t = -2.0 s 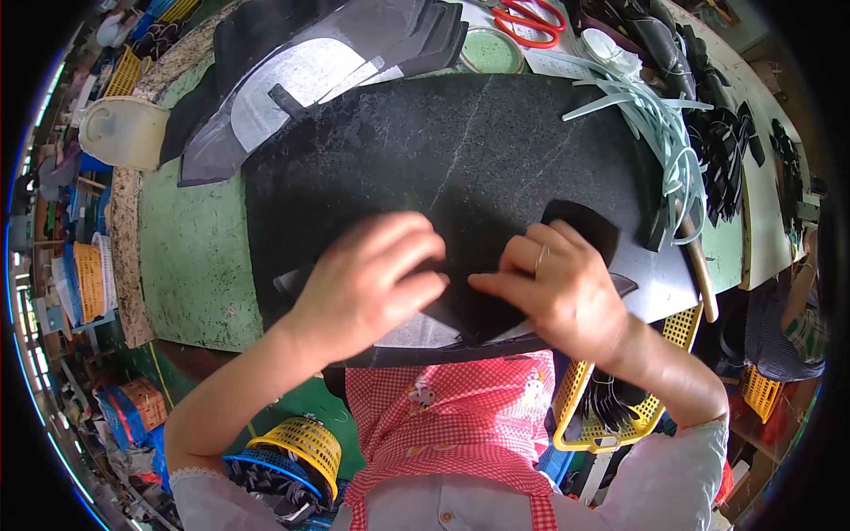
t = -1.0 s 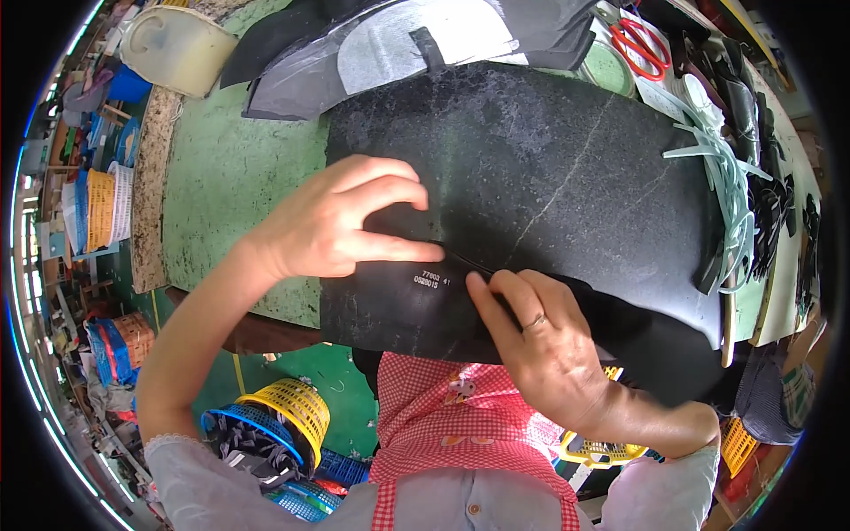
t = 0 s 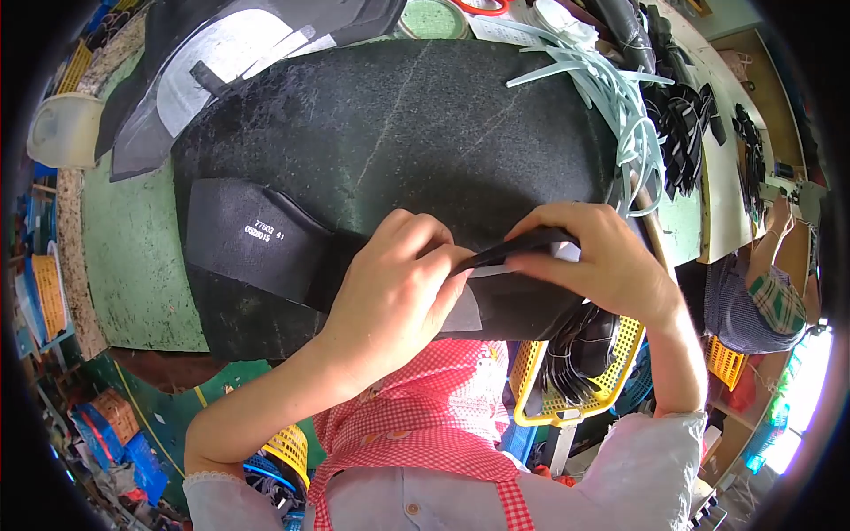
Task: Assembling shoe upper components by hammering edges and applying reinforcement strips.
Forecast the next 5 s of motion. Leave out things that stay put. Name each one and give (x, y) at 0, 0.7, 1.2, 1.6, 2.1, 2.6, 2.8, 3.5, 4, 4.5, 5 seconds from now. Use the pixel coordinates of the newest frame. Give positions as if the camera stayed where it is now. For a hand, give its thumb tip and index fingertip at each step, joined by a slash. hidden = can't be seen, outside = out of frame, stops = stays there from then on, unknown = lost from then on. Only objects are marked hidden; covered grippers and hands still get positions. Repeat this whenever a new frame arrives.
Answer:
black leather shoe upper: (352, 265) (392, 280) (467, 397) (409, 379) (383, 399) stops
black leather shoe upper: (212, 56) (212, 56) (212, 56) (212, 56) (212, 56) (212, 56) (212, 56) (227, 26) (359, 258) (358, 262) (366, 266)
bundle of pale blue strips: (614, 100) (614, 100) (614, 100) (576, 127) (574, 130) (548, 132) (552, 157) (564, 127) (545, 111) stops
pale blue reinforcement strip: hidden hidden hidden hidden (665, 122) (735, 219) (711, 209) (616, 231) (544, 246) (324, 321) (358, 301)
left hand: (458, 271)/(460, 254) (422, 339)/(450, 299) (397, 431)/(424, 416) (369, 393)/(389, 374) (505, 159)/(506, 129) (501, 130)/(516, 106) (440, 159)/(518, 96) (264, 95)/(271, 30) (408, 347)/(433, 318) (324, 370)/(334, 350) (330, 370)/(326, 332)
right hand: (522, 262)/(520, 239) (518, 344)/(495, 299) (604, 248)/(596, 227) (574, 138)/(568, 122) (679, 128)/(676, 107) unknown

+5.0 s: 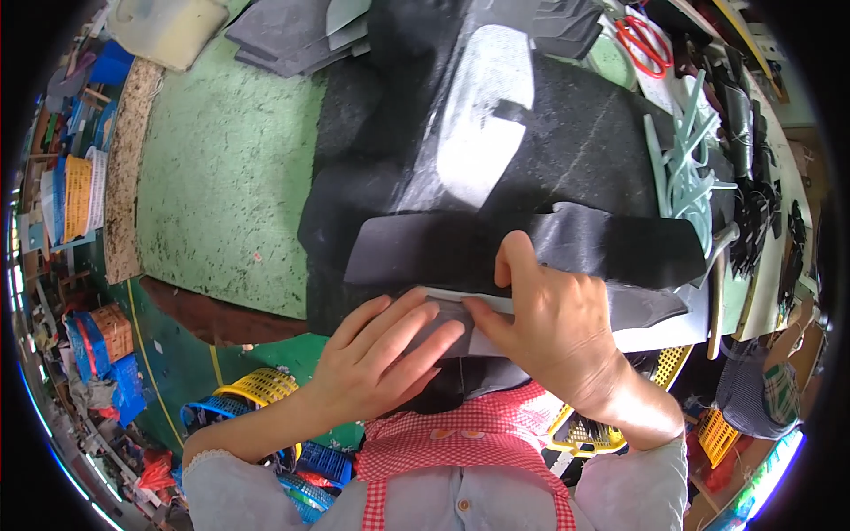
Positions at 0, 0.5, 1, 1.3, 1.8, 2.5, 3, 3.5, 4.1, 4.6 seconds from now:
black leather shoe upper: (511, 272) (523, 285) (522, 280) (523, 279) (524, 301) (479, 316) (474, 303) (515, 314) (494, 321) (555, 337)
pale blue reinforcement strip: (489, 303) (541, 296) (520, 299) (540, 296) hidden hidden hidden hidden hidden hidden
left hand: (427, 364)/(446, 326) (452, 363)/(455, 302) (515, 361)/(553, 323) (524, 364)/(541, 329) (491, 302)/(513, 274) (403, 322)/(468, 255) (396, 294)/(419, 273) (396, 341)/(427, 312) (565, 403)/(604, 309) (565, 343)/(585, 322)
right hand: (485, 300)/(516, 276) (595, 296)/(599, 282) (622, 302)/(626, 289) (614, 297)/(639, 288) (569, 305)/(565, 278) (497, 341)/(490, 293) (505, 335)/(484, 286) (461, 367)/(446, 328) (630, 378)/(622, 317) (620, 330)/(620, 308)

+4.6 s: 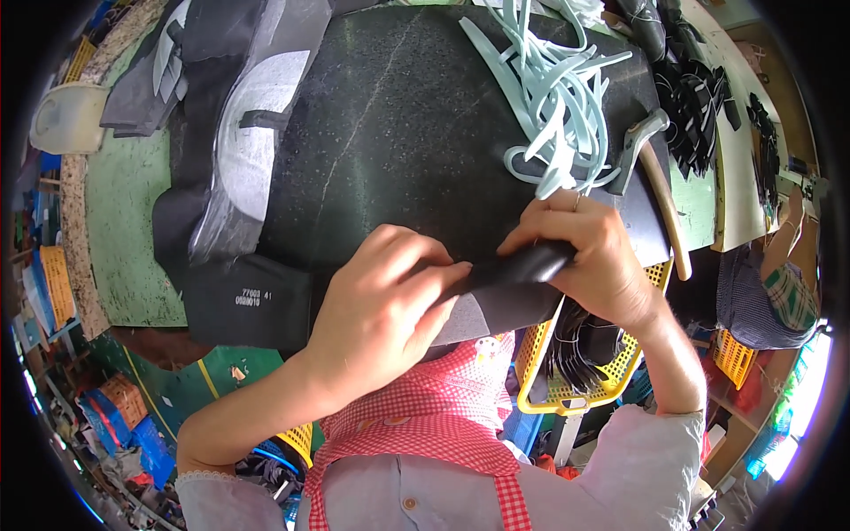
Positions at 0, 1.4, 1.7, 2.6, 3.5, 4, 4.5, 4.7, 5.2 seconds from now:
black leather shoe upper: (445, 295) (398, 296) (406, 292) (394, 436) (386, 377) (384, 356) stops
black leather shoe upper: (232, 126) (232, 126) (232, 126) (293, 254) (270, 236) (257, 181) (260, 189) stops
bundle of pale blue strips: (558, 100) (558, 100) (558, 100) hidden hidden (551, 30) (518, 61) (542, 45) (544, 36)
pale blue reinforcement strip: hidden hidden hidden hidden hidden hidden hidden outside (639, 174)
left hand: (444, 299)/(459, 270) (375, 329)/(369, 321) (374, 361)/(391, 335) (369, 447)/(382, 419) (406, 330)/(407, 314) (336, 253)/(343, 219) (540, 172)/(569, 134) (528, 127)/(543, 88) (310, 265)/(287, 196)
right hand: (529, 271)/(514, 245) (432, 343)/(422, 323) (440, 354)/(429, 336) (357, 198)/(329, 186) unknown

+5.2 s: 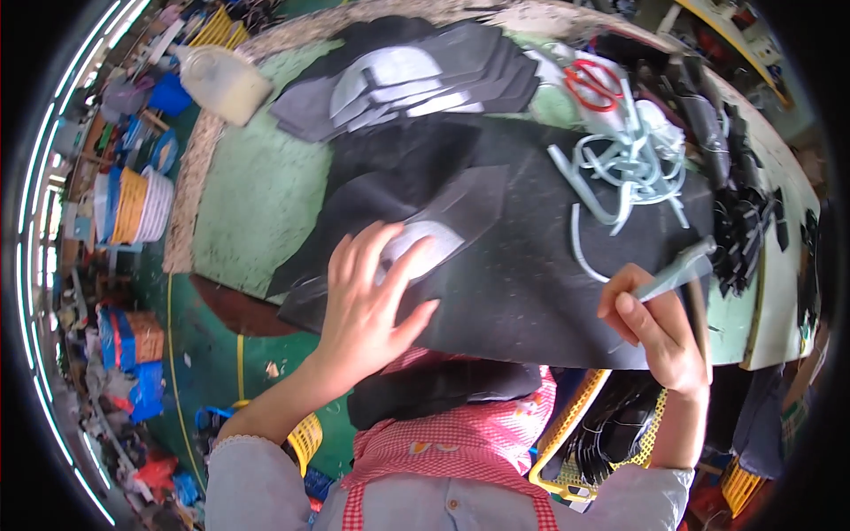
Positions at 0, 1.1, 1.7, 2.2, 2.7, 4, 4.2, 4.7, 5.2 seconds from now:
black leather shoe upper: (392, 226) (471, 294) (473, 293) (471, 304) (475, 304) (473, 337) (443, 334) (447, 326) (466, 325)
pale blue reinforcement strip: (664, 281) (430, 308) (436, 306) (461, 308) (467, 310) hidden hidden hidden hidden
left hand: (422, 296)/(426, 241) (398, 359)/(411, 348) (391, 356)/(403, 327) (396, 355)/(403, 312) (468, 366)/(489, 332) (416, 357)/(441, 315) (358, 317)/(389, 271) (370, 288)/(380, 277) (364, 282)/(372, 277)
right hand: (616, 295)/(603, 318) (439, 311)/(444, 301) (439, 302)/(445, 297) (521, 311)/(524, 299) (558, 309)/(566, 294) (512, 384)/(501, 336) (460, 386)/(470, 308) (436, 345)/(412, 291) (428, 346)/(408, 301)

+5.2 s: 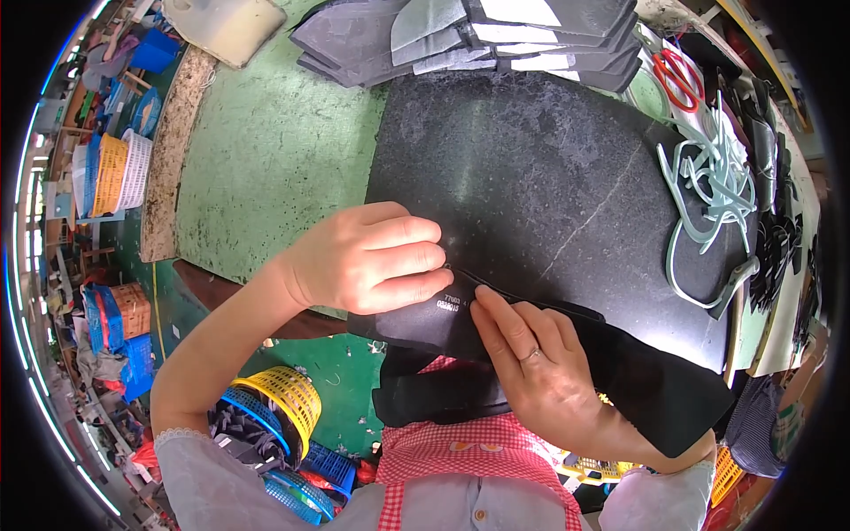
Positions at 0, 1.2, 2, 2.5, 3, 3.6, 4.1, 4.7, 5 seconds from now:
black leather shoe upper: (531, 325) (525, 311) (522, 336) (555, 344) (507, 410) stops
black leather shoe upper: hidden (489, 2) (489, 2) (489, 2) (489, 2) (506, 88) (555, 307) (545, 304) (540, 303)
black leather shoe upper: hidden hidden hidden hidden hidden (509, 145) (479, 123) stops
pale blue reinforcement strip: (677, 289) (677, 289) (677, 289) (677, 289) (632, 345) (668, 360) (568, 375) (536, 349) (538, 346)
left hand: (425, 280)/(442, 276) (598, 347)/(608, 322) (552, 373)/(587, 338) (530, 388)/(543, 377) (533, 285)/(572, 270) (468, 120)/(490, 83) (455, 391)/(490, 371) (448, 398)/(481, 377) (445, 398)/(481, 373)
right hand: (504, 360)/(485, 307) (647, 339)/(644, 311) (622, 392)/(625, 349) (630, 380)/(646, 346) (596, 355)/(602, 341) (653, 360)/(653, 347) (560, 377)/(563, 360) (517, 348)/(521, 339) (514, 348)/(516, 339)

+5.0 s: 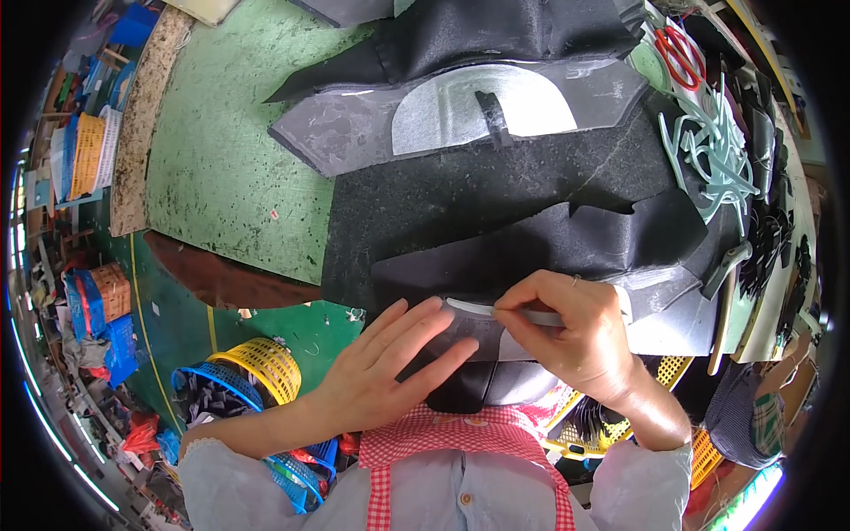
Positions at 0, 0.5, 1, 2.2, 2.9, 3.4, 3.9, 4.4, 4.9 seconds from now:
black leather shoe upper: (531, 269) (538, 272) (555, 281) (527, 272) (559, 259) (571, 254) (597, 259) (561, 305) (523, 291)
pale blue reinforcement strip: (529, 316) (530, 299) (562, 294) (537, 285) (573, 273) (577, 270) (606, 273) hidden hidden
left hand: (427, 369)/(467, 344) (453, 359)/(480, 311) (479, 359)/(502, 308) (450, 283)/(447, 276) (551, 346)/(584, 298) (553, 339)/(600, 285) (555, 323)/(591, 280) (513, 327)/(544, 274) (445, 283)/(507, 188)
right hand: (503, 317)/(505, 307) (534, 294)/(557, 284) (623, 291)/(629, 277) (572, 301)/(581, 287) (637, 289)/(648, 279) (640, 261)/(662, 255) (605, 266)/(633, 197) (591, 344)/(585, 294) (526, 297)/(532, 261)

